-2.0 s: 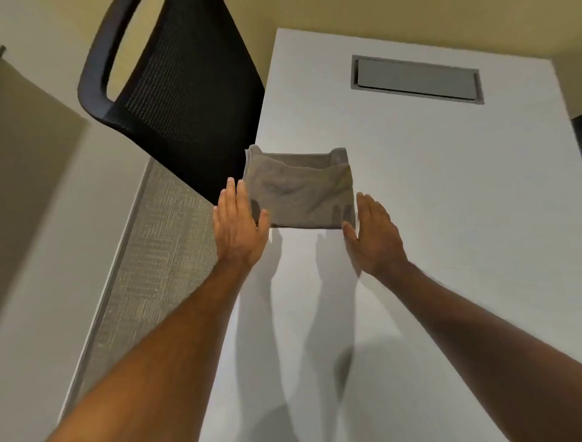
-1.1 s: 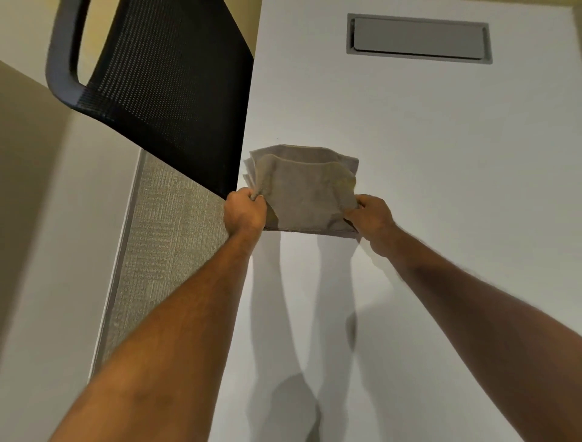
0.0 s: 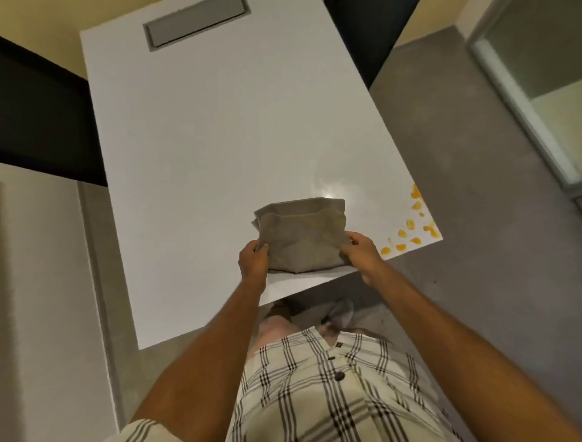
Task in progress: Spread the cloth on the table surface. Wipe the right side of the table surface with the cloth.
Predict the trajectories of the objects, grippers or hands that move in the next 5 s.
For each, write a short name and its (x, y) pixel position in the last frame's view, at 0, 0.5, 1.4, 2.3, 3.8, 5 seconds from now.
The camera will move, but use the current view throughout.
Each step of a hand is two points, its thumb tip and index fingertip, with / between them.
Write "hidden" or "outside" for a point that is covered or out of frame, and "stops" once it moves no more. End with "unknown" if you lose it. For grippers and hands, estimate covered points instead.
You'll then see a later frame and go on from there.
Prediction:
gray cleaning cloth: (303, 236) (313, 251) (329, 249) (373, 202) (389, 224) (391, 220)
left hand: (263, 249)/(267, 248) (274, 276)/(274, 274) (313, 199)/(308, 181) (315, 191)/(309, 172) stops
right hand: (342, 251)/(338, 237) (369, 261)/(371, 247) (301, 238)/(337, 230) (362, 195)/(377, 180) (388, 211)/(413, 207) (394, 216)/(415, 206)

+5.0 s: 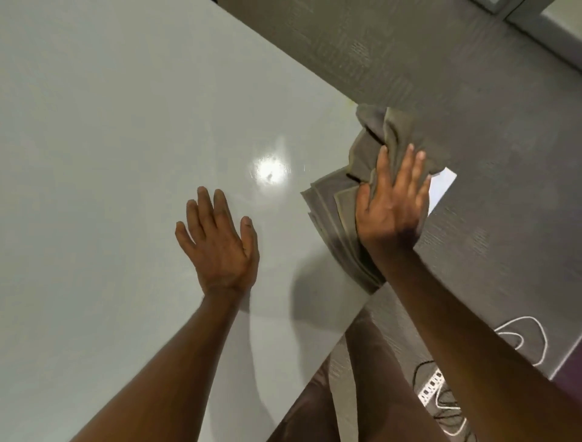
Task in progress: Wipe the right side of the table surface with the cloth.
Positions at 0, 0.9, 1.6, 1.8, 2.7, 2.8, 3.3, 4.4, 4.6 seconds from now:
gray cleaning cloth: (373, 193) (332, 236) (254, 98) (227, 78) (290, 168) (299, 200) (301, 332) (355, 204) (324, 273)
right hand: (371, 184)/(391, 150) (327, 223)/(325, 187) (244, 85)/(246, 44) (210, 59)/(211, 20) (276, 169)/(278, 132) (285, 196)/(290, 158) (289, 335)/(296, 298) (347, 199)/(366, 165) (317, 265)/(331, 233)

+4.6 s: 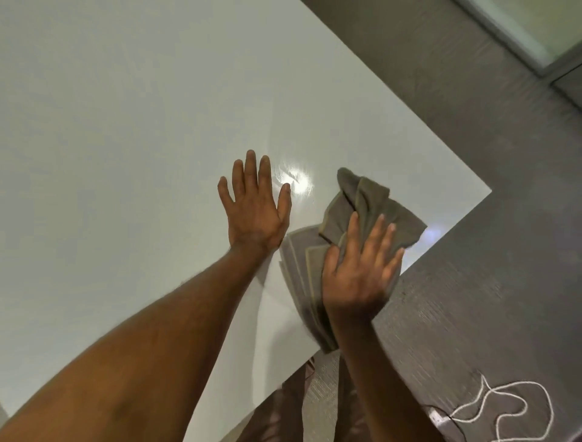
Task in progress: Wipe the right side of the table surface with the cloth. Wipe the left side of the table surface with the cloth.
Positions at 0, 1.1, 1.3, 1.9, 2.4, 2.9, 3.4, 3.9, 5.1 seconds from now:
gray cleaning cloth: (348, 253) (362, 237) (362, 185) (325, 79) (285, 39) (307, 124) (329, 256) (297, 325) (400, 251)
right hand: (343, 244)/(363, 217) (358, 219)/(374, 187) (359, 161)/(371, 132) (313, 60)/(319, 27) (272, 24)/outside (298, 124)/(290, 94) (318, 251)/(336, 221) (280, 317)/(304, 287) (415, 240)/(451, 243)

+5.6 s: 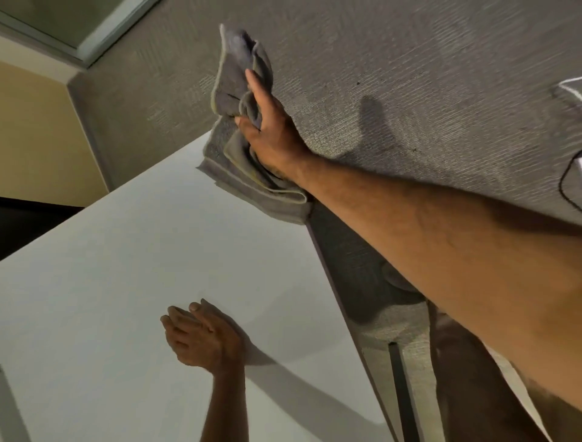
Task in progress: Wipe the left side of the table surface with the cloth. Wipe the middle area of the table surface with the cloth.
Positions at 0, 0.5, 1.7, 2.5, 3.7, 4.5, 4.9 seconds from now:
gray cleaning cloth: (249, 139) (283, 205) (246, 128) (310, 290) (241, 133) (189, 160) (174, 163)
right hand: (242, 123)/(253, 77) (282, 210)/(295, 168) (250, 121)/(259, 75) (304, 280)/(323, 233) (246, 128)/(229, 98) (168, 171)/(145, 153) (158, 172)/(132, 146)

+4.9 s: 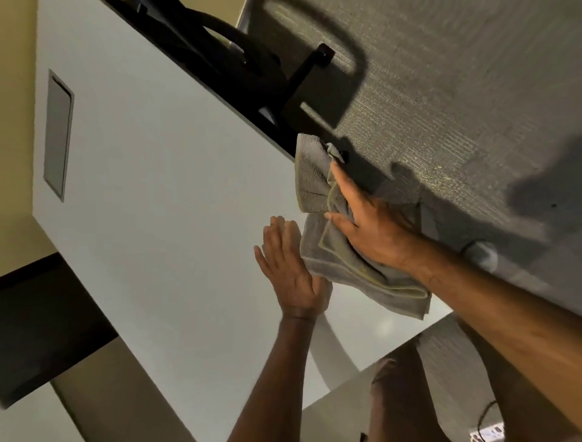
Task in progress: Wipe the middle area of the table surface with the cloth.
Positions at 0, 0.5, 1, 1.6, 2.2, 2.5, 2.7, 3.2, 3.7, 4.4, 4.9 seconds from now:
gray cleaning cloth: (350, 237) (373, 274) (272, 170) (387, 288) (278, 171) (255, 148) (274, 166) (372, 269) (350, 293) (237, 378) (280, 268)
left hand: (305, 248)/(277, 223) (281, 244)/(249, 229) (282, 244)/(251, 225) (282, 246)/(253, 226) (283, 246)/(252, 226) (282, 246)/(252, 226) (280, 245)/(250, 226) (282, 246)/(252, 227) (264, 259)/(251, 231) (205, 377)/(198, 359) (209, 372)/(192, 365)
right hand: (331, 219)/(340, 160) (361, 257)/(362, 202) (254, 154)/(249, 111) (392, 274)/(382, 230) (254, 152)/(247, 114) (237, 131)/(226, 98) (255, 151)/(244, 117) (373, 256)/(366, 213) (345, 293)/(354, 253) (234, 378)/(218, 355) (267, 275)/(258, 244)

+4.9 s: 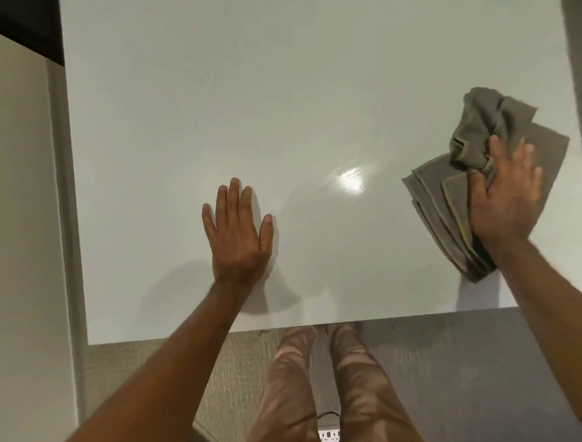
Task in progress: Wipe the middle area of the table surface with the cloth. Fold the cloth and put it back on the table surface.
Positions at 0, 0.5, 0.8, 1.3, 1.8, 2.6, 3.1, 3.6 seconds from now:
gray cleaning cloth: (482, 178) (464, 232) (380, 232) (392, 265) (403, 268) (408, 281) (243, 218) (93, 65)
left hand: (258, 214)/(236, 190) (256, 217)/(235, 193) (266, 218)/(243, 193) (265, 216)/(242, 191) (300, 215)/(275, 199) (367, 242)/(350, 254) (158, 190)/(162, 200) (4, 50)/(5, 57)
right hand: (475, 172)/(500, 140) (446, 221)/(483, 199) (366, 229)/(374, 197) (381, 287)/(363, 254) (454, 345)/(465, 308) (452, 322)/(450, 311) (300, 206)/(312, 197) (154, 21)/(169, 24)

